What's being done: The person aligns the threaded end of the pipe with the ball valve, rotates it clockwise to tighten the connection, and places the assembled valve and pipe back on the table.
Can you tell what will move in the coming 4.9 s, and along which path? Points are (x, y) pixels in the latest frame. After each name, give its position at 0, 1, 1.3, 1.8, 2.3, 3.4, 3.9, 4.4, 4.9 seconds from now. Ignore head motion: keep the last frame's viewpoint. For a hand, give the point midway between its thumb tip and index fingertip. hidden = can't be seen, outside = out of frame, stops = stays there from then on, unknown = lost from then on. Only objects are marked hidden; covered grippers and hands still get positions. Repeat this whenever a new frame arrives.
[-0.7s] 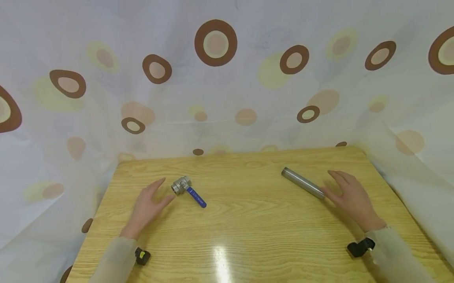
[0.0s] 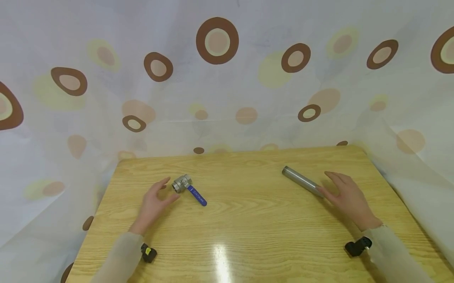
left hand: (182, 184) (189, 182) (190, 181) (189, 182) (187, 183) (189, 183) (193, 183) stops
right hand: (323, 180) (322, 182) (320, 182) (319, 181) (317, 182) (315, 181) (311, 182) (311, 183) (313, 179)

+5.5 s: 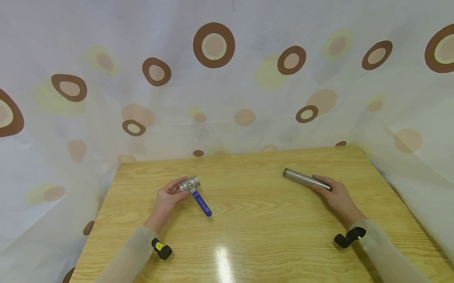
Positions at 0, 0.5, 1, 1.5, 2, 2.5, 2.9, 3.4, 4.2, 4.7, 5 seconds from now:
metal ball valve with blue handle: (191, 184) (194, 184) (196, 185) (200, 184) (202, 184) (206, 183) (209, 184) (212, 184) (217, 183) (220, 183) (222, 183)
threaded steel pipe: (307, 180) (308, 180) (305, 179) (300, 179) (295, 179) (287, 179) (283, 178) (276, 180) (268, 182) (263, 183) (261, 183)
left hand: (195, 184) (198, 184) (200, 184) (205, 183) (206, 183) (210, 182) (213, 182) (216, 182) (221, 181) (225, 182) (226, 182)
right hand: (315, 178) (316, 179) (314, 179) (310, 178) (304, 176) (297, 176) (293, 177) (287, 177) (280, 179) (274, 179) (272, 179)

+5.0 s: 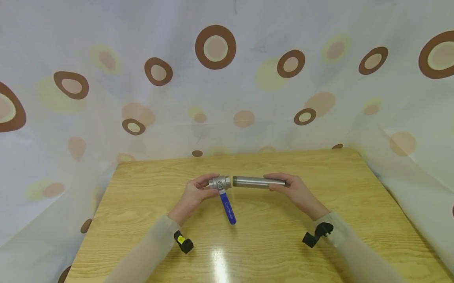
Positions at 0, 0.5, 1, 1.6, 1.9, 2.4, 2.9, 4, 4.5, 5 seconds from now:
threaded steel pipe: (259, 183) (257, 183) (258, 183) (259, 182) (258, 180) (255, 177) (255, 175) stops
right hand: (270, 179) (269, 179) (270, 179) (270, 178) (271, 176) (273, 170) (274, 170) (280, 168) stops

